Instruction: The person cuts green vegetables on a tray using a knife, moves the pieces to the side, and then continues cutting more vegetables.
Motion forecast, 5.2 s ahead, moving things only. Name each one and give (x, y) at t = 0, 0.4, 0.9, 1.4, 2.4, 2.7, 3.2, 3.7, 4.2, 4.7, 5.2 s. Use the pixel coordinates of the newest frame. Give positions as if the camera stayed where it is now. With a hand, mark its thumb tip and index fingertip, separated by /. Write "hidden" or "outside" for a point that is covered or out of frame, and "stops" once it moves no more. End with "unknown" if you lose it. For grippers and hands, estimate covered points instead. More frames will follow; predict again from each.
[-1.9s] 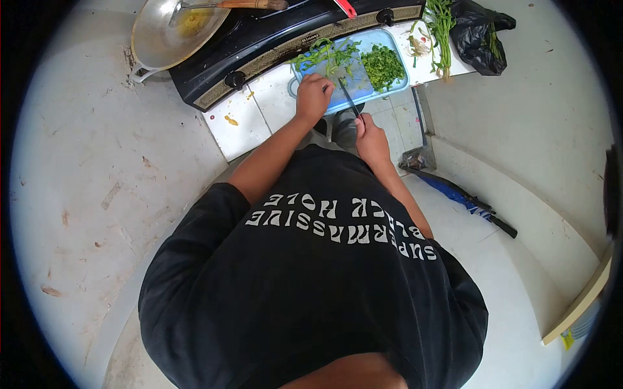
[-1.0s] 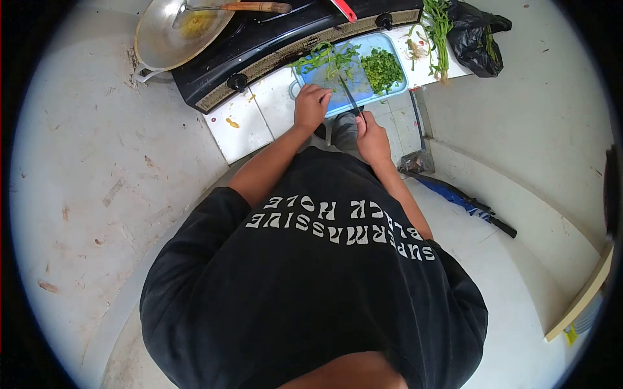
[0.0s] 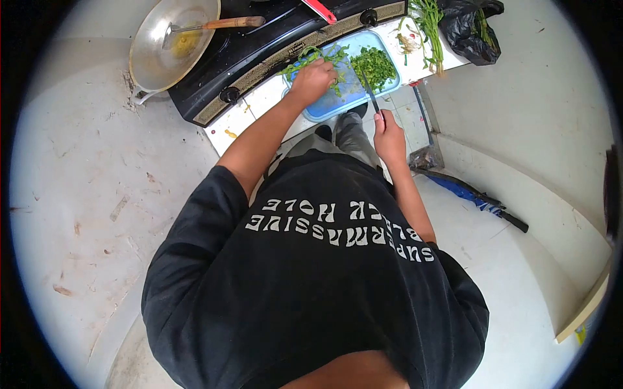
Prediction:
kitchen knife with dark handle: (373, 98) (373, 97) (364, 96) (363, 94) (351, 102) (351, 98) (348, 103) (349, 98) (348, 100) (350, 95) (337, 101)
leafy green vegetable stalks: (321, 63) (324, 66) (327, 79) (328, 80) (327, 77) (326, 77) (327, 77) (316, 65) stops
left hand: (333, 81)/(337, 76) (337, 79)/(339, 77) (331, 92)/(334, 82) (337, 92)/(336, 81) (335, 89)/(334, 88) (334, 90)/(333, 89) (333, 89)/(333, 89) (324, 94)/(322, 84) (314, 101)/(307, 90) (315, 102)/(313, 94) (315, 99)/(313, 85)
right hand: (376, 115)/(379, 112) (378, 115)/(380, 113) (372, 117)/(374, 115) (371, 115)/(373, 113) (358, 119)/(361, 118) (358, 116)/(360, 115) (356, 118)/(359, 117) (357, 116)/(359, 116) (357, 117)/(361, 114) (363, 112)/(366, 108) (351, 116)/(354, 112)

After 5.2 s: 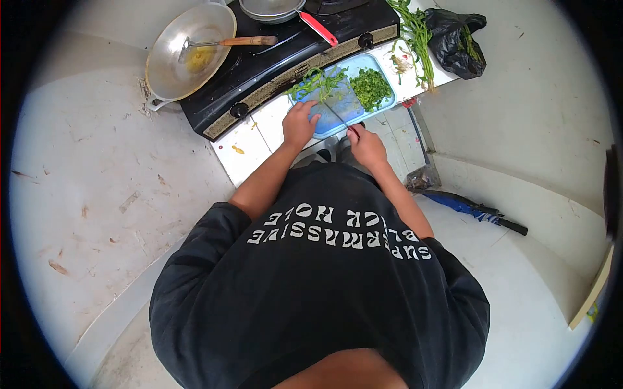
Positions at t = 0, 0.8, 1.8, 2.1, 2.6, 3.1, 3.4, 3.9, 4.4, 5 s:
kitchen knife with dark handle: (339, 118) (344, 114) (374, 105) (379, 94) (390, 87) (384, 83) (382, 87) (378, 99) (363, 82) (374, 91)
leafy green vegetable stalks: (319, 84) (319, 83) (324, 78) (320, 82) (327, 79) (319, 93) (324, 97) (326, 97) stops
left hand: (319, 116)/(317, 103) (321, 97)/(320, 94) (329, 91)/(322, 80) (329, 98)/(321, 85) (331, 85)/(329, 81) (315, 107)/(309, 106) (318, 111)/(315, 109) (328, 113)/(320, 108) (326, 105)/(323, 98) (329, 113)/(329, 106)
right hand: (352, 130)/(354, 128) (357, 127)/(358, 124) (380, 118)/(380, 115) (389, 107)/(389, 104) (400, 100)/(398, 97) (394, 94)/(393, 92) (390, 98)/(389, 96) (388, 106)/(386, 104) (370, 91)/(366, 86) (382, 99)/(379, 94)

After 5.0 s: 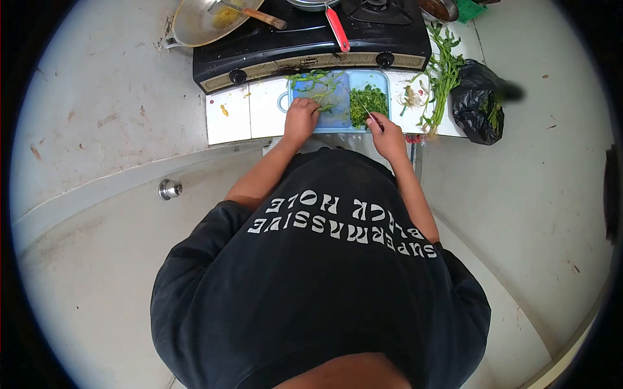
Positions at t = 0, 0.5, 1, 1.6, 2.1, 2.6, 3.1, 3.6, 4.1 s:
kitchen knife with dark handle: (366, 110) (359, 114) (368, 118) (367, 122) (363, 121) (350, 118) stops
leafy green vegetable stalks: (320, 97) (323, 100) (319, 97) (319, 96) (321, 95) (325, 99) (324, 102) (333, 98) (334, 99)
left hand: (316, 113)/(319, 106) (320, 112)/(322, 105) (322, 110)/(319, 103) (321, 112)/(322, 103) (319, 105)/(320, 101) (327, 100)/(326, 96) (324, 105)/(324, 101) (335, 99)/(335, 96) (336, 102)/(335, 97)
right hand: (370, 121)/(371, 115) (366, 127)/(367, 120) (374, 130)/(375, 126) (373, 134)/(374, 130) (370, 133)/(372, 128) (358, 131)/(359, 123) (363, 129)/(363, 124) (362, 130)/(363, 127) (359, 130)/(359, 128)

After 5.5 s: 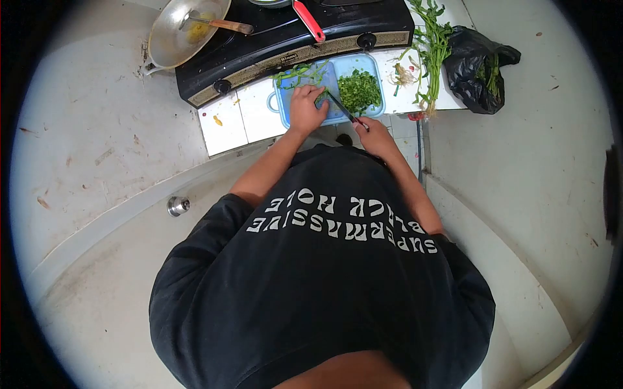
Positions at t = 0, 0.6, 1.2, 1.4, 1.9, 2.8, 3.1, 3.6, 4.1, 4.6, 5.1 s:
kitchen knife with dark handle: (346, 111) (349, 108) (347, 110) (346, 111) (346, 115) (359, 106) (353, 111) (346, 119) (339, 124) (329, 126) (328, 125)
left hand: (325, 101)/(323, 90) (325, 97)/(323, 89) (324, 96)/(322, 88) (324, 97)/(323, 89) (323, 97)/(323, 89) (324, 107)/(325, 102) (327, 111)/(328, 106) (324, 103)/(324, 100) stops
right hand: (355, 124)/(355, 123) (357, 121)/(358, 118) (354, 122)/(353, 123) (355, 122)/(354, 123) (355, 125)/(354, 126) (368, 122)/(366, 120) (361, 128)/(360, 126) (347, 137)/(351, 132) (338, 144)/(344, 137) (330, 146)/(335, 142) (330, 144)/(336, 141)

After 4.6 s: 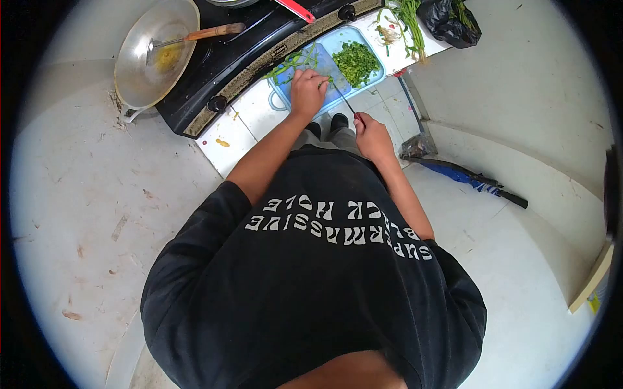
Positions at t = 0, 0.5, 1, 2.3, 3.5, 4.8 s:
kitchen knife with dark handle: (347, 102) (345, 102) (348, 92) (343, 94) (340, 94) (336, 94)
right hand: (356, 120)/(357, 116) (355, 119)/(358, 115) (355, 108)/(357, 102) (350, 110)/(352, 106) (348, 110)/(350, 106) (343, 109)/(346, 107)

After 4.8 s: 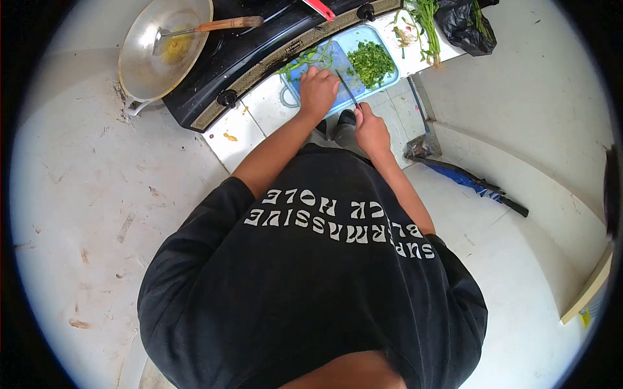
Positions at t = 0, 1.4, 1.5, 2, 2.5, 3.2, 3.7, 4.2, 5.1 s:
kitchen knife with dark handle: (350, 94) (347, 92) (351, 99) (348, 94) (349, 103) (343, 95) (345, 93) (339, 94) (338, 98)
right hand: (357, 110)/(359, 109) (355, 109)/(357, 107) (357, 115)/(359, 114) (357, 112)/(360, 111) (355, 120)/(358, 119) (349, 111)/(353, 110) (352, 110)/(355, 108) (348, 113)/(351, 112) (346, 117)/(349, 115)

